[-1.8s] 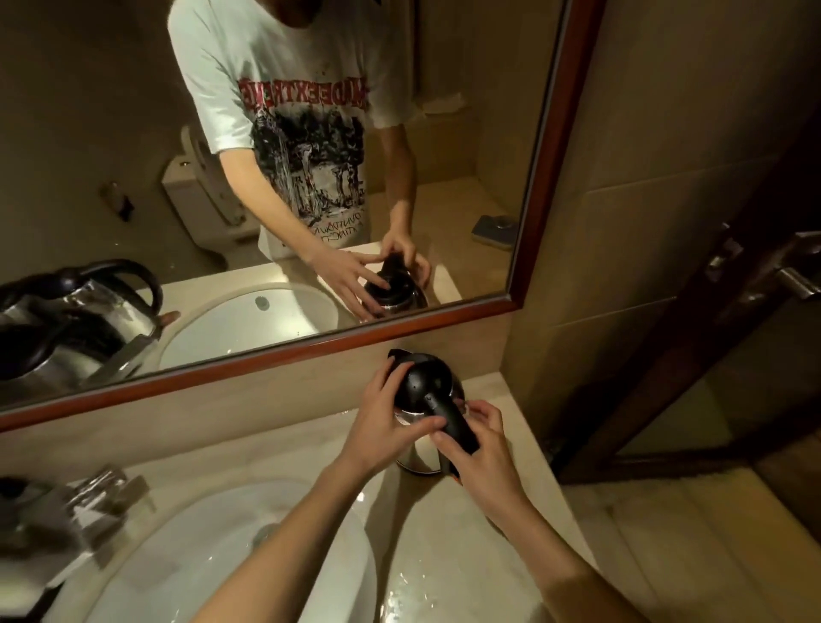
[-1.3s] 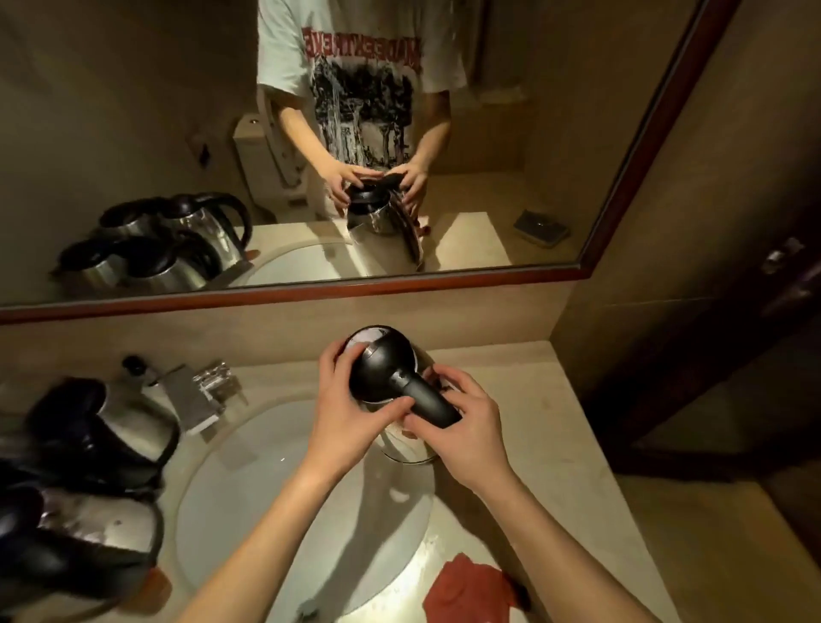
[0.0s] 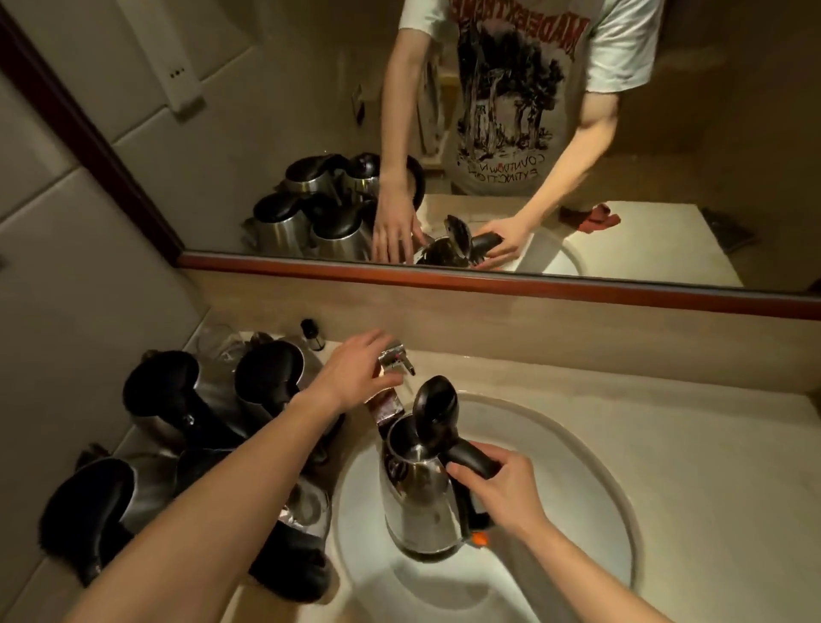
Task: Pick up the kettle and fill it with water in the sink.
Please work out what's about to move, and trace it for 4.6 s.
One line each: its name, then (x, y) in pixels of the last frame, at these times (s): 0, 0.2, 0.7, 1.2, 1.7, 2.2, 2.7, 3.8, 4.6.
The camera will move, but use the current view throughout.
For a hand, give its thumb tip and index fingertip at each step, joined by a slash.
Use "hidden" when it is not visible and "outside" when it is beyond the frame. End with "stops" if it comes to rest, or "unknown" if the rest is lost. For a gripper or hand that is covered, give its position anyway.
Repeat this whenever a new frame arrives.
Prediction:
steel kettle with black lid and handle: (425, 486) (415, 477) (418, 468) (415, 473) stops
left hand: (404, 376)/(395, 334) (407, 372)/(396, 335) (416, 367)/(402, 338) (416, 364)/(409, 336) (422, 356)/(403, 347) (417, 341)/(403, 325) (421, 351)/(401, 329) (416, 340)/(398, 318) (411, 361)/(401, 336)
right hand: (448, 471)/(451, 447) (442, 462)/(444, 439) (434, 471)/(439, 438) (434, 474)/(433, 440) (428, 461)/(433, 444) (431, 465)/(436, 443) (430, 462)/(435, 442) (437, 465)/(444, 449) (432, 449)/(457, 447)

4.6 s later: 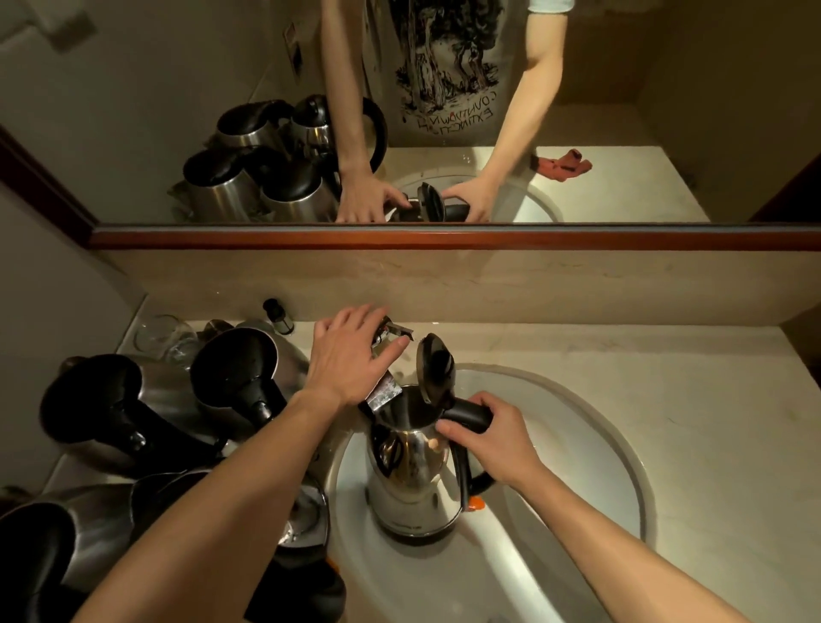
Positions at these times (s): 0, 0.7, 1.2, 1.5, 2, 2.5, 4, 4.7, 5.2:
right hand: (436, 428)/(462, 422) (429, 416)/(448, 409) (434, 411)/(453, 406) stops

